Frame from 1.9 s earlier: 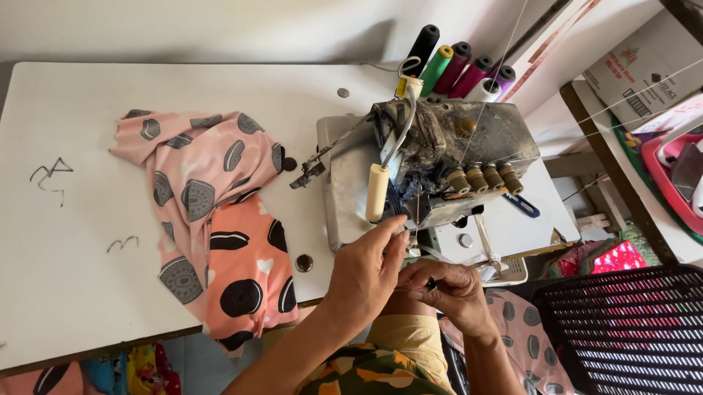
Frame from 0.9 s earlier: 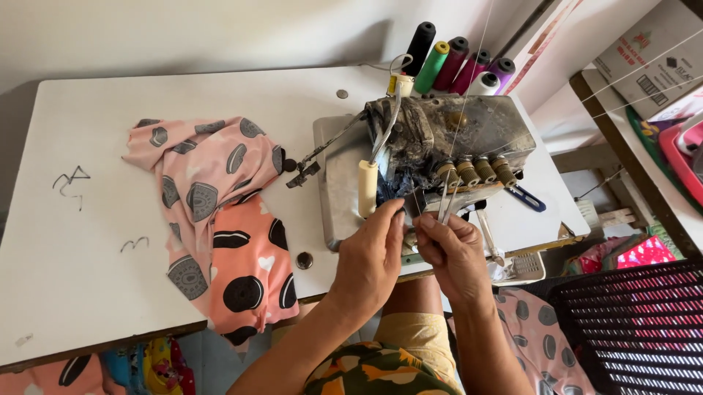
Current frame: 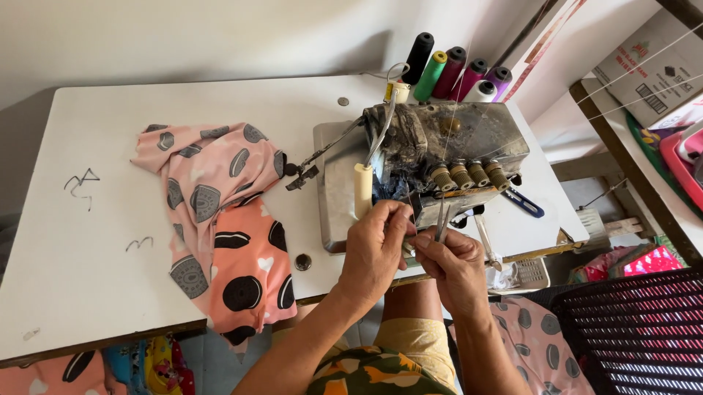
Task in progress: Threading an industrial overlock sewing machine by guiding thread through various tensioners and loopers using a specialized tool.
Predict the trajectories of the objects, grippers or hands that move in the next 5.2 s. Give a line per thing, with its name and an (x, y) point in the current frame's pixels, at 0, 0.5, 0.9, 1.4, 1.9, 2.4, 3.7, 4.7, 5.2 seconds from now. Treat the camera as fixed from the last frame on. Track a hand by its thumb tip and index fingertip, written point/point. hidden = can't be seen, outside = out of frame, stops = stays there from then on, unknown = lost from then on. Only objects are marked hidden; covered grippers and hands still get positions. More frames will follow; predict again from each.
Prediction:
metal tweezers: (442, 225) (442, 226) (444, 231) (440, 264) (481, 256) (433, 286) (395, 290) (322, 340) (277, 371)
white thread strand: (411, 217) (412, 223) (410, 238) (393, 254) (363, 245) (353, 244) (381, 239) (371, 269) (347, 240)
left hand: (405, 212)/(411, 217) (400, 244)/(412, 244) (396, 265)/(401, 260) (383, 266)/(391, 265) (339, 283)/(344, 283) (324, 286)/(334, 285) (368, 253)/(378, 246) (398, 286)/(406, 281) (397, 303)/(405, 287)
right hand: (419, 240)/(415, 241) (423, 240)/(416, 241) (427, 243)/(414, 241) (405, 277)/(408, 275) (456, 271)/(454, 276) (414, 294)/(417, 293) (371, 297)/(369, 284) (364, 356)/(325, 335) (285, 357)/(287, 345)

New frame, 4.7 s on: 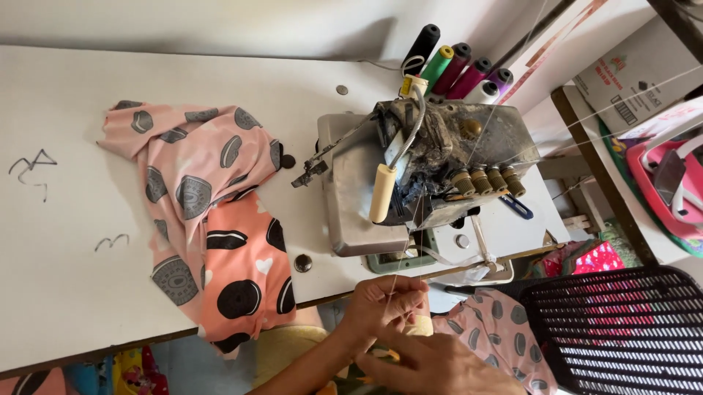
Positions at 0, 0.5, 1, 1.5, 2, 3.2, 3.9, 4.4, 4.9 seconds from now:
metal tweezers: (360, 364) outside (446, 249) (447, 230) (456, 242) (466, 237) (459, 250) (484, 265) (501, 257)
white thread strand: (395, 279) (376, 250) (377, 240) (367, 237) (369, 241) (407, 244) (429, 260) (429, 256) (429, 252)
left hand: (419, 295)/(426, 290) (422, 315)/(430, 297) (324, 272)/(332, 259) (323, 256)/(327, 243) (329, 263)/(336, 258) (389, 261)/(396, 244) (417, 283)/(430, 268) (440, 257)/(432, 262) (465, 286)/(461, 273)
right hand: (398, 375)/(359, 357) (325, 388)/(323, 373) (408, 252)/(413, 240) (412, 223)/(413, 213) (432, 234)/(442, 225) (427, 254)/(426, 251) (422, 277)/(414, 236) (442, 267)/(437, 246) (473, 290)/(445, 232)

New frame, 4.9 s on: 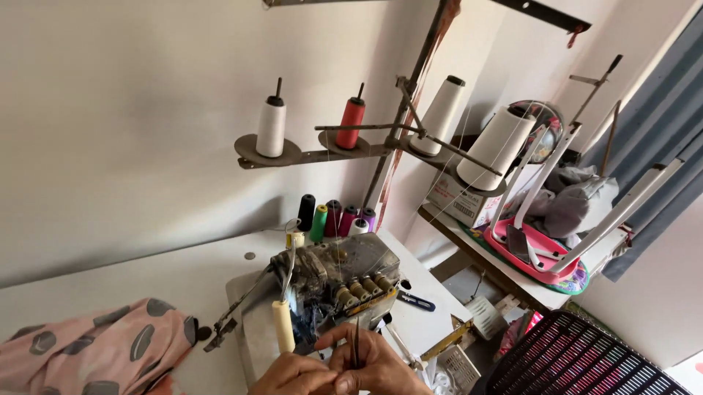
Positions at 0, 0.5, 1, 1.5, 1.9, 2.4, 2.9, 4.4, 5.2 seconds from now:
metal tweezers: (356, 349) (359, 341) (336, 368) (335, 351) (343, 346) (347, 355) (356, 357) hidden hidden
white thread strand: (313, 369) (313, 366) (313, 376) (307, 372) (309, 369) (309, 367) (312, 363) (295, 356) (290, 360)
left hand: (347, 386)/(344, 377) (301, 380)/(306, 365) outside/(320, 385) (306, 385)/(308, 384) (292, 389)/(288, 361) (309, 376)/(309, 377) (313, 371)/(311, 373) (299, 374)/(309, 369) (290, 373)/(299, 364)
right hand: (340, 382)/(317, 347) (335, 384)/(320, 349) outside/(293, 357) (322, 390)/(298, 364) (319, 377)/(315, 375) (323, 380)/(319, 376) (324, 373)/(325, 371) (391, 286)/(402, 282) outside

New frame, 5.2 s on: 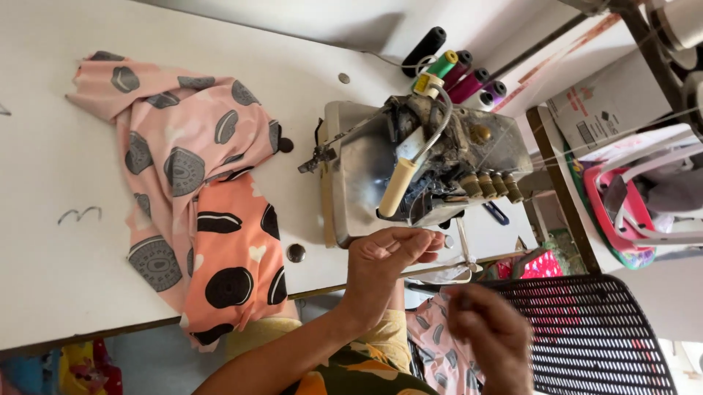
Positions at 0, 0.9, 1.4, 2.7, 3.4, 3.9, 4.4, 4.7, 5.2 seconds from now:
metal tweezers: hidden (435, 279) (444, 212) (430, 206) stops
white thread strand: (431, 226) (433, 225) (428, 186) (417, 181) stops
left hand: (429, 240)/(438, 234) (428, 243)/(436, 230) (338, 238)/(333, 225) (304, 206)/(293, 208) stops
right hand: (464, 313)/(452, 291) (437, 280)/(426, 277) (444, 222)/(434, 224) (431, 210)/(419, 210) stops

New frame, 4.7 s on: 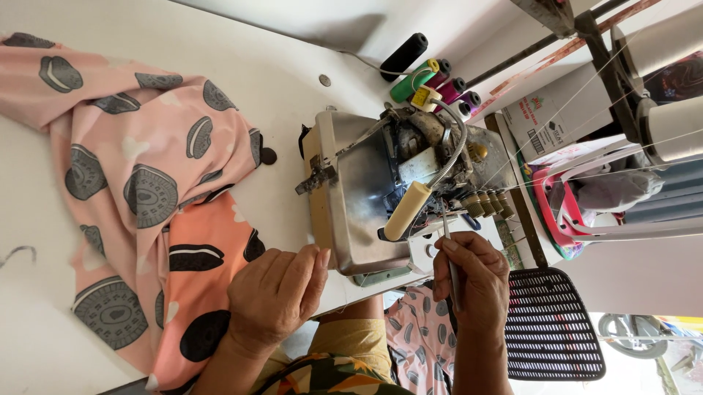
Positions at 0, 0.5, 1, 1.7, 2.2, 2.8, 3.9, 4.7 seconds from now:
metal tweezers: (448, 238) (451, 239) (452, 282) (493, 293) hidden hidden hidden (497, 241)
white thread strand: (435, 213) (437, 214) (433, 242) (503, 242) (508, 237) (500, 218) (503, 208) (519, 221)
sewing machine handwheel: hidden hidden hidden (609, 215) (533, 187) (523, 178) (512, 175) (543, 178)
left hand: (327, 252)/(313, 253) (324, 252)/(311, 254) (413, 269)/(414, 254) (496, 246)/(494, 243) (506, 244)/(500, 242) (500, 221)/(498, 220) (500, 203)/(500, 205) (516, 213)/(516, 218)
right hand: (447, 243)/(437, 245) (450, 244)/(441, 246) (451, 285)/(442, 289) (509, 299)/(495, 295) (530, 160)/(494, 162) (505, 161)/(489, 173) (501, 154)/(500, 179) (493, 256)/(512, 232)

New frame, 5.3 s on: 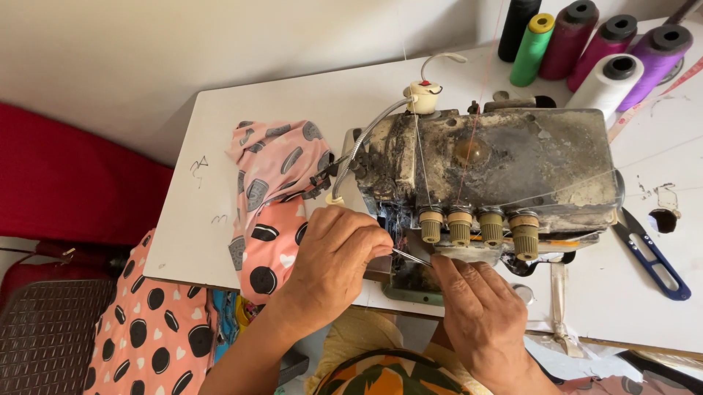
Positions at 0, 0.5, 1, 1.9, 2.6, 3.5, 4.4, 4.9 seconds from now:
metal tweezers: (417, 260) (424, 258) (418, 320) (417, 319) (404, 293) (392, 278) (347, 269) (345, 271)
cream gooseneck lamp: (334, 201) (334, 201) (334, 201) (334, 201) (334, 201) (334, 201) (338, 215) (340, 219)
white thread strand: (394, 247) (399, 241) (409, 245) (407, 246) (415, 229) (403, 220) hidden hidden
left hand: (383, 234)/(384, 245) (395, 259)/(392, 230) (394, 263)/(402, 253) (401, 261)/(410, 255) (383, 253)/(392, 226) (378, 250)/(388, 228) (312, 248)/(301, 217) (289, 233)/(303, 215)
right hand: (432, 272)/(436, 257) (444, 277)/(446, 259) (414, 334)/(407, 331) (409, 309)/(403, 315) (403, 280)/(403, 287) (393, 265)/(396, 277) (348, 256)/(348, 266) (349, 251)/(354, 257)

